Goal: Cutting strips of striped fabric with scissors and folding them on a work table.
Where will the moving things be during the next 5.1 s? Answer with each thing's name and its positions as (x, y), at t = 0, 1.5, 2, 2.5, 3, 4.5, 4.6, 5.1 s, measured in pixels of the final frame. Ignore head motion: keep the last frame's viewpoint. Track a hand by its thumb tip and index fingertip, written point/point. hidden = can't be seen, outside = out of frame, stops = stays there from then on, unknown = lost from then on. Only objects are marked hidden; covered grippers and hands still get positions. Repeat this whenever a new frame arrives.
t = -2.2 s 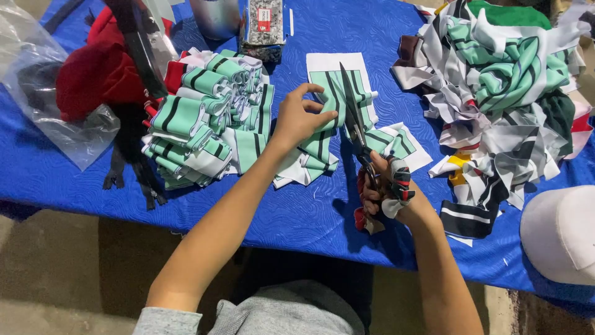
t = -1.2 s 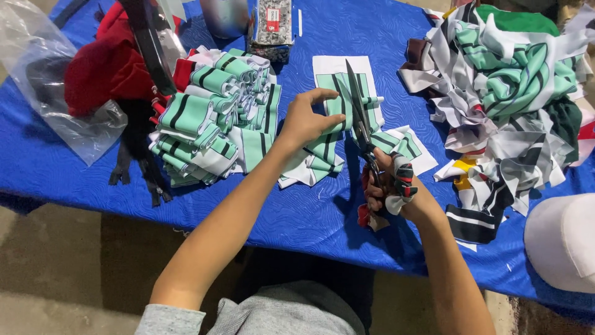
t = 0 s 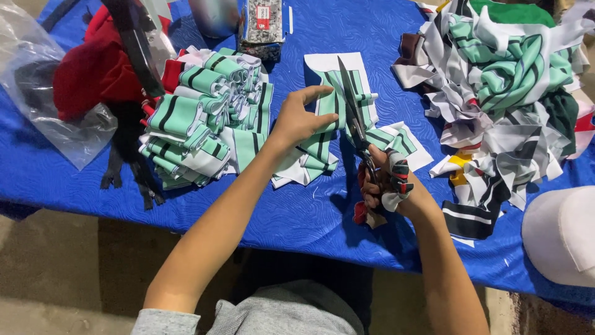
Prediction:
mint green striped fabric strip: (318, 144) (315, 146) (318, 146) (318, 148) (319, 144) (325, 132) (325, 130) (329, 135)
left hand: (338, 117)/(333, 88) (325, 87)/(314, 70) (329, 102)/(331, 96) (342, 97)/(333, 81) (329, 92)/(324, 89) (334, 87)/(321, 56) (327, 85)/(316, 52) (341, 95)/(338, 80)
right hand: (375, 148)/(366, 179) (374, 140)/(369, 172) (381, 141)/(378, 172) (382, 138)/(379, 169) (376, 144)/(374, 176) (375, 149)/(368, 178) stops

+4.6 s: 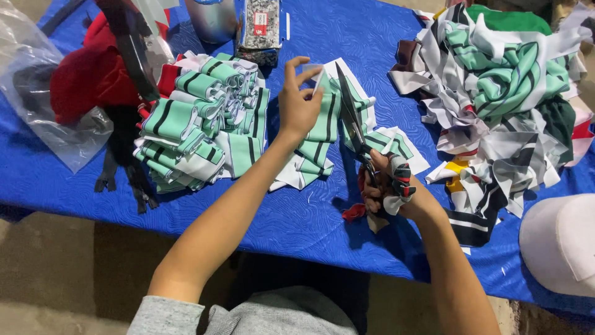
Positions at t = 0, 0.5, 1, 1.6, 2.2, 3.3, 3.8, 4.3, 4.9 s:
left hand: (321, 90)/(310, 58) (335, 100)/(332, 85) (344, 64)/(340, 73) (327, 91)/(316, 88) (330, 88)/(330, 68) (328, 93)/(324, 72) (333, 96)/(329, 71) stops
right hand: (370, 153)/(363, 181) (367, 152)/(362, 184) (363, 162)/(360, 194) (355, 160)/(353, 192) (355, 154)/(354, 186) (354, 155)/(358, 185) (349, 155)/(355, 184) (359, 152)/(364, 188) (355, 151)/(357, 176)

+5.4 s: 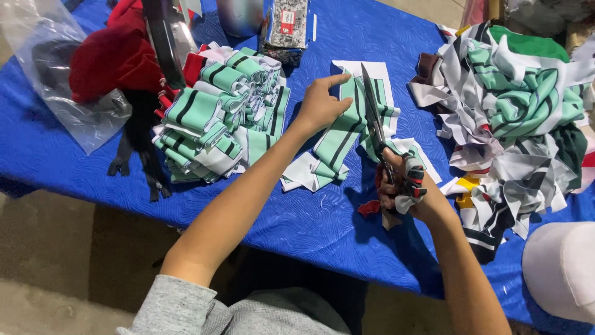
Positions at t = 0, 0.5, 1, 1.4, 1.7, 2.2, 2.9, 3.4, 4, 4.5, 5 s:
large scissors with cloth-wrapped handles: (380, 146) (383, 145) (384, 144) (383, 144) (379, 135) (379, 136) (372, 119) (369, 117) (377, 109) (447, 124) (501, 115)
left hand: (354, 102)/(353, 75) (355, 103)/(354, 76) (354, 102)/(352, 76) (354, 102)/(352, 76) (353, 102)/(353, 77) (354, 102)/(352, 76) (353, 102)/(352, 77) (352, 103)/(351, 77) (345, 94)/(345, 73) (335, 99)/(335, 92) (346, 104)/(346, 100)
right hand: (378, 149)/(379, 175) (379, 151)/(378, 170) (381, 152)/(379, 166) (381, 153)/(379, 165) (378, 145)/(377, 154) (379, 149)/(377, 153) (374, 122)/(372, 135) (364, 119)/(370, 140) (387, 109)/(377, 136) (426, 144)/(443, 147) (402, 130)/(409, 123)

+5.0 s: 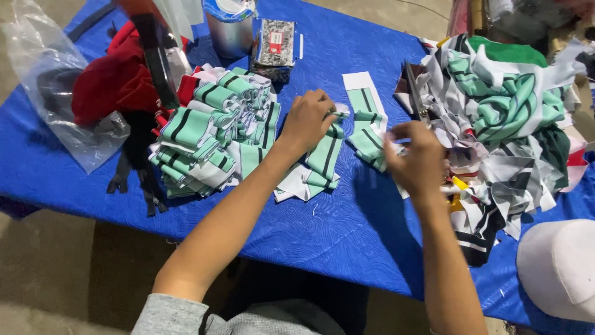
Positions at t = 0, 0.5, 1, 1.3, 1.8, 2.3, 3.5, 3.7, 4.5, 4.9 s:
mint green striped fabric strip: (325, 152) (357, 139) (370, 51) (372, 84) (354, 108) (337, 124) (344, 111) stops
left hand: (334, 116)/(333, 112) (355, 166)/(342, 137) (343, 42)/(352, 39) (332, 54)/(350, 46) (345, 146)/(349, 121) (337, 142)/(338, 112) (338, 147)/(338, 124) (340, 156)/(340, 125) (343, 154)/(339, 143) (329, 157)/(336, 140)
right hand: (387, 138)/(392, 132) (388, 131)/(390, 122) (424, 127)/(429, 121) (367, 166)/(367, 159) (348, 180)/(348, 179) (336, 211)/(330, 199) (340, 180)/(338, 177) (327, 196)/(331, 195) (342, 159)/(347, 148) (332, 179)/(331, 174)

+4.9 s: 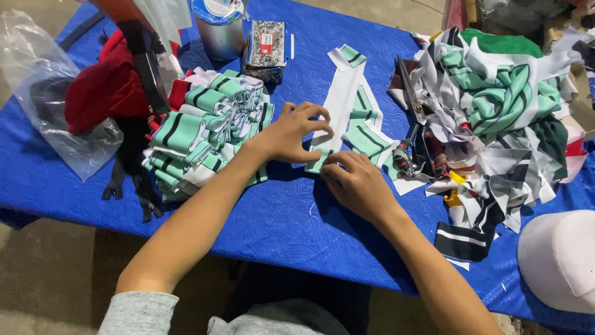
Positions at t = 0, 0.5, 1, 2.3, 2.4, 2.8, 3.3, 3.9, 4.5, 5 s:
mint green striped fabric strip: (337, 112) (334, 120) (334, 121) (326, 156) (325, 155) (324, 154) (322, 145) (323, 146) (322, 146) (315, 164)
left hand: (321, 155)/(329, 138) (330, 145)/(330, 134) (331, 140)/(325, 138) (342, 126)/(340, 97) (340, 127)/(336, 102) (337, 136)/(336, 131) (328, 140)/(331, 117) (333, 154)/(334, 119) (332, 142)/(330, 116) (333, 143)/(331, 118)
right hand: (326, 177)/(324, 172) (325, 175)/(326, 169) (324, 186)/(324, 168) (316, 228)/(322, 222) (319, 220)/(322, 214) (327, 169)/(325, 166) (316, 198)/(321, 179) (319, 193)/(321, 188) (319, 189)/(320, 169) (321, 196)/(324, 187)

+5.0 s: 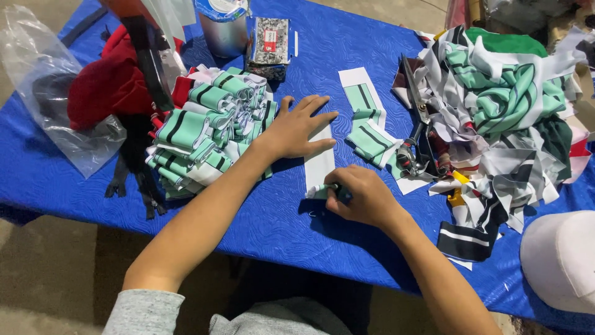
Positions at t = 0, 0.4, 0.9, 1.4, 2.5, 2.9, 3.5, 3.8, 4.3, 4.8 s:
mint green striped fabric strip: (319, 163) (316, 166) (314, 160) (308, 162) (205, 98) (201, 92) hidden hidden hidden hidden
mint green striped fabric strip: (370, 131) (370, 131) (370, 131) (370, 131) (370, 131) (366, 132) (339, 120) (339, 118) (338, 144) (351, 166)
left hand: (337, 141)/(335, 117) (328, 124)/(328, 111) (322, 129)/(320, 115) (313, 97)/(311, 101) (323, 108)/(318, 111) (359, 165)/(365, 139) (331, 125)/(326, 101) (342, 145)/(356, 136) (328, 149)/(350, 136) (328, 183)/(356, 151)
right hand: (325, 195)/(328, 185) (322, 167)/(319, 153) (323, 185)/(321, 180) (313, 161)/(311, 145) (188, 106)/(192, 90) (373, 134)/(386, 133) (384, 156)/(388, 156) (365, 152)/(368, 149) (367, 146)/(371, 153) (350, 107)/(354, 107)

